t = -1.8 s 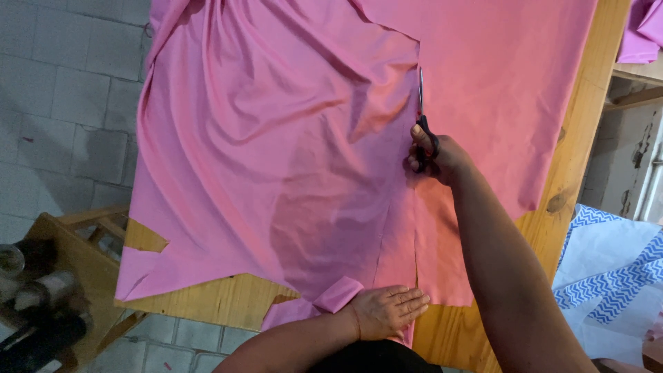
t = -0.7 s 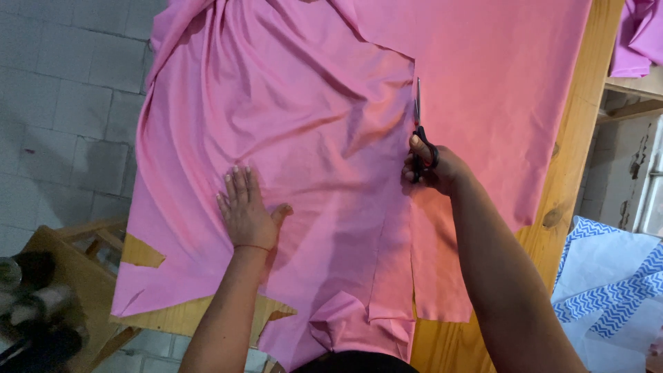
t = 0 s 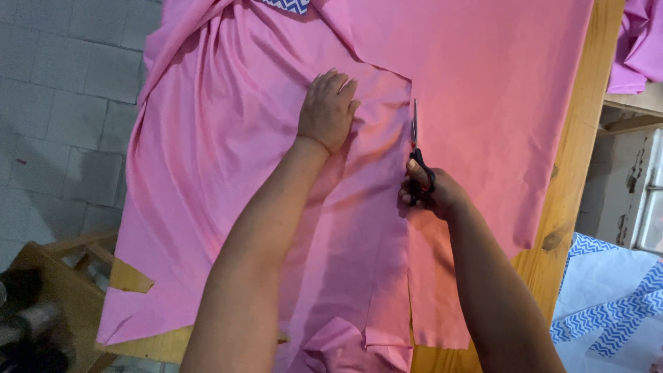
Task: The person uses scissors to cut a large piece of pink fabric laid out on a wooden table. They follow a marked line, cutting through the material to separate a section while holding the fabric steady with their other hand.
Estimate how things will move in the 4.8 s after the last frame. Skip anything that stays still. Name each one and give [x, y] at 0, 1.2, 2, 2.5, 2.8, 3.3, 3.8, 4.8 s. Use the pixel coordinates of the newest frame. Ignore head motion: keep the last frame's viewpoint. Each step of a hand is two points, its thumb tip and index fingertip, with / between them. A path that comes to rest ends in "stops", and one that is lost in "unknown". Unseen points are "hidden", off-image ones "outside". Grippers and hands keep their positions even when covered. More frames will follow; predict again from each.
black-handled scissors: [416, 153] [415, 153] [413, 149] [414, 145] [413, 141] [414, 132] [414, 130] [418, 115]
left hand: [361, 103]/[357, 81] [388, 168]/[390, 119] [387, 335]/[421, 287] [393, 335]/[421, 288] stops
right hand: [402, 159]/[401, 184] [403, 161]/[401, 184] [402, 157]/[406, 182] [402, 151]/[402, 179] [404, 147]/[404, 176] [405, 137]/[403, 164] [403, 136]/[408, 167] [411, 119]/[408, 146]

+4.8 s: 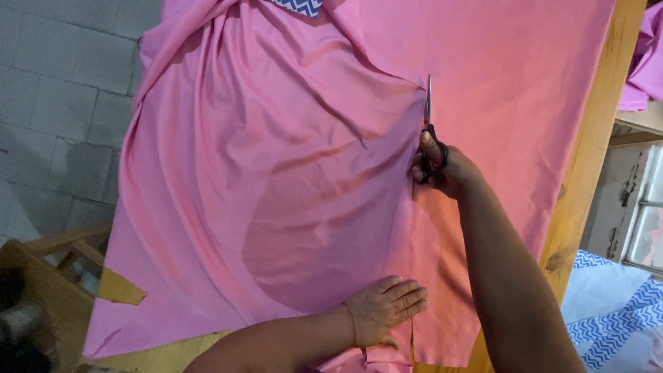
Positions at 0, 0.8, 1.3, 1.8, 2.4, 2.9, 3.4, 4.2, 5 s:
black-handled scissors: [430, 128] [429, 121] [430, 119] [430, 117] [430, 110] [433, 102] [433, 94] [434, 88] [434, 81]
right hand: [424, 133]/[418, 159] [421, 126]/[421, 158] [424, 122]/[419, 149] [419, 123]/[423, 152] [423, 115]/[425, 146] [425, 103]/[423, 133] [426, 95]/[424, 128] [426, 89]/[426, 122] [425, 81]/[429, 117]

